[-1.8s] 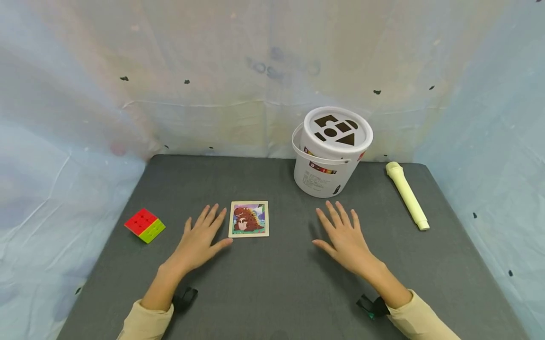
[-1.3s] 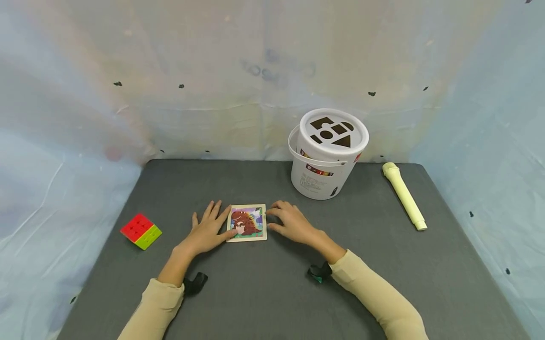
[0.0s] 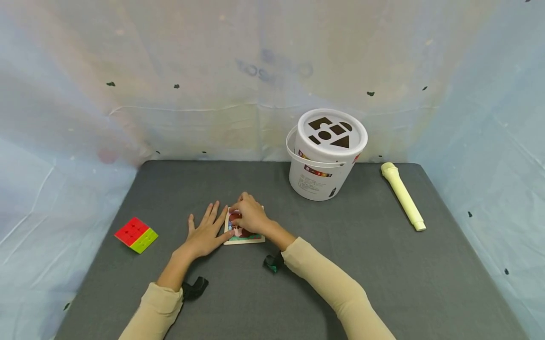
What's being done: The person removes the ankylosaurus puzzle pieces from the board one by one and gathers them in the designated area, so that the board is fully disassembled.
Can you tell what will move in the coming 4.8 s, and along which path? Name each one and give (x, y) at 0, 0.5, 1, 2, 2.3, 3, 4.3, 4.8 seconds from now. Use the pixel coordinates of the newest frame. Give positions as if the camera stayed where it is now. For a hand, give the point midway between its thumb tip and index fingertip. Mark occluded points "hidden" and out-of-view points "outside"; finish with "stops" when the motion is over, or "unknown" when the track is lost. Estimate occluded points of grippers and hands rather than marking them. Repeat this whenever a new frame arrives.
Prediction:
purple and brown corner puzzle piece: (234, 216) (233, 215) (233, 214) (272, 214) (272, 215) hidden hidden hidden
right hand: (226, 217) (225, 217) (225, 214) (266, 212) (265, 216) (255, 214) (233, 217) (234, 217)

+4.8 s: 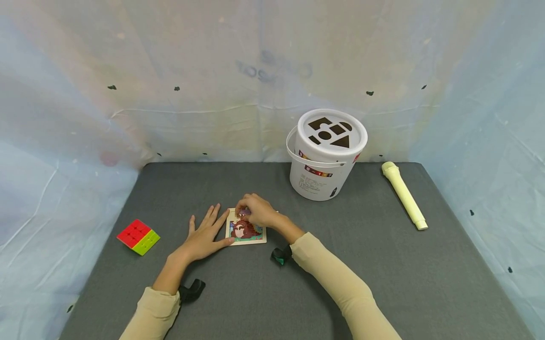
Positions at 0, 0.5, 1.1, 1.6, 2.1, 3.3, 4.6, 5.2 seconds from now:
pink and brown edge puzzle piece: (245, 213) (245, 214) (282, 210) (288, 214) (288, 215) hidden (291, 214) (291, 214)
right hand: (235, 218) (236, 215) (274, 209) (281, 213) (280, 215) (250, 218) stops

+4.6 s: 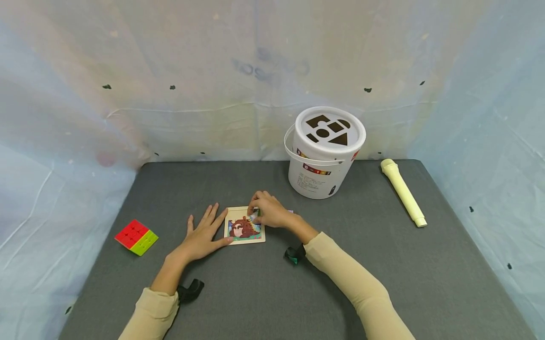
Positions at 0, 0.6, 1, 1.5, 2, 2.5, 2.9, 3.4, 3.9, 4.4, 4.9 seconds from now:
lilac and white corner puzzle piece: (254, 216) (253, 216) (252, 212) (267, 208) (300, 212) (304, 213) stops
right hand: (246, 221) (246, 221) (245, 213) (262, 205) (296, 209) (297, 215) (296, 214) (296, 214) (261, 215) (229, 223) (227, 225)

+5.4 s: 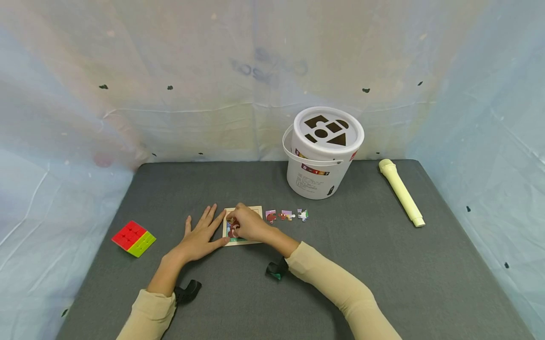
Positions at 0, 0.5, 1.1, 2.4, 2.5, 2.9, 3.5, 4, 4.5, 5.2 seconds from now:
blue and pink dinosaur-face puzzle piece: (232, 227) (233, 225) (234, 221) (272, 229) (272, 230) stops
right hand: (225, 226) (225, 223) (226, 220) (269, 230) (268, 230) (268, 232) (262, 227) (237, 226) stops

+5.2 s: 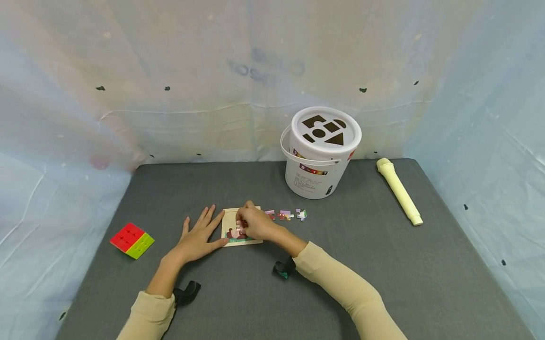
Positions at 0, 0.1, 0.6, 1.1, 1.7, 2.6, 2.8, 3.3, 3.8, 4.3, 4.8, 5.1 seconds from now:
reddish-brown centre puzzle piece: (241, 225) (241, 225) (243, 223) (244, 220) (261, 210) (288, 226) (288, 227) (287, 230) stops
right hand: (236, 229) (235, 228) (235, 226) (237, 224) (253, 213) (281, 228) (281, 230) (279, 232) (280, 235) (278, 234) (252, 225) (244, 226)

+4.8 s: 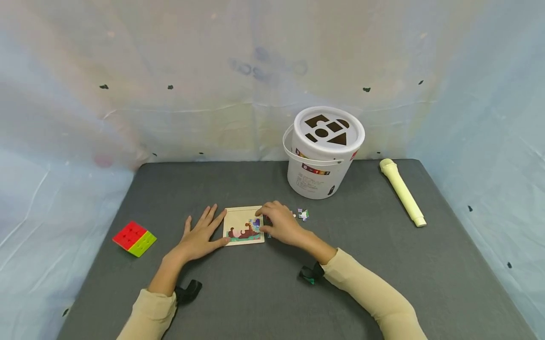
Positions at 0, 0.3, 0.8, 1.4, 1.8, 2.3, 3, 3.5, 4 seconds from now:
blue and brown edge puzzle piece: (255, 224) (255, 224) (255, 224) (254, 221) (264, 216) (297, 219) (306, 229) stops
right hand: (253, 224) (245, 225) (246, 226) (246, 225) (254, 219) (287, 221) (297, 232) stops

